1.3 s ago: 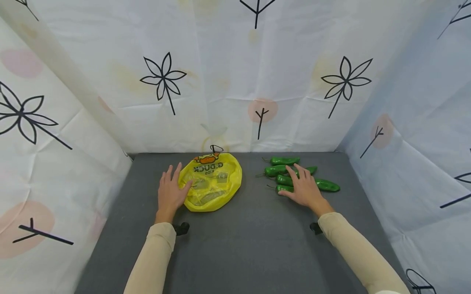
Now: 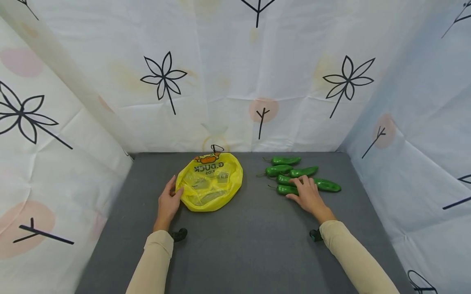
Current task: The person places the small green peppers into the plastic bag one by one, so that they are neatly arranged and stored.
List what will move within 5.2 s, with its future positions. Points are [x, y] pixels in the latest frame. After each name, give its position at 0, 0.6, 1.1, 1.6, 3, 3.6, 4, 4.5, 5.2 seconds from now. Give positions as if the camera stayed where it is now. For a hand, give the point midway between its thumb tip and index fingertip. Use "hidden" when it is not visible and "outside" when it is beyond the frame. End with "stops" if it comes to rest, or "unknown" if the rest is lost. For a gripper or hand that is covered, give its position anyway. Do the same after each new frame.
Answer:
small green pepper: [289, 190] [289, 191] [289, 190] [287, 185] [272, 170] [261, 164] [253, 164] [247, 163] [234, 160]
right hand: [288, 189] [288, 192] [288, 192] [285, 188] [271, 170] [265, 163] [257, 162] [252, 160] [241, 156]

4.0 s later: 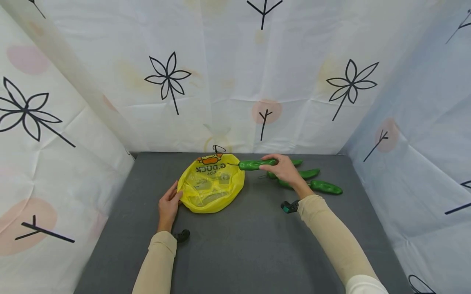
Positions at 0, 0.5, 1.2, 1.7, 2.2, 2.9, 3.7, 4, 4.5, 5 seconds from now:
small green pepper: [255, 165] [249, 164] [237, 161] [227, 162] [216, 165] [213, 168] [211, 174] stops
right hand: [260, 164] [254, 161] [244, 157] [234, 156] [223, 160] [220, 164] [217, 170] [218, 170] [218, 171] [216, 165]

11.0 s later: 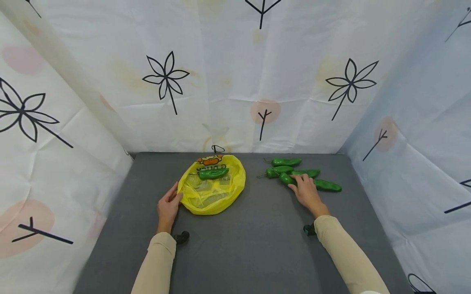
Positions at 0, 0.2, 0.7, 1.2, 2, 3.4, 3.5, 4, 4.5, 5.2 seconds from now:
small green pepper: [293, 181] [291, 182] [291, 183] [291, 182] [288, 174] [268, 166] [265, 165] [257, 163] [245, 159] [231, 162]
right hand: [290, 181] [289, 182] [288, 182] [290, 182] [287, 174] [269, 164] [267, 163] [257, 161] [246, 158] [232, 161]

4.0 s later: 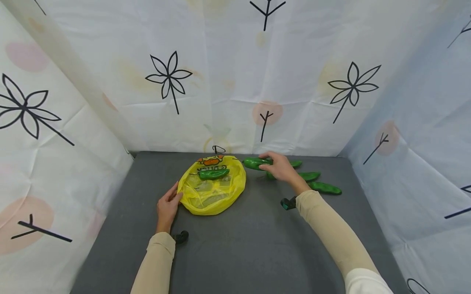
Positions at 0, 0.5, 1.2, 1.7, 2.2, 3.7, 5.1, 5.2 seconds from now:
small green pepper: [258, 164] [246, 160] [233, 163] [222, 165] [213, 169] [208, 178] stops
right hand: [258, 162] [248, 159] [233, 162] [224, 163] [216, 166] [209, 177] [212, 172] [211, 170]

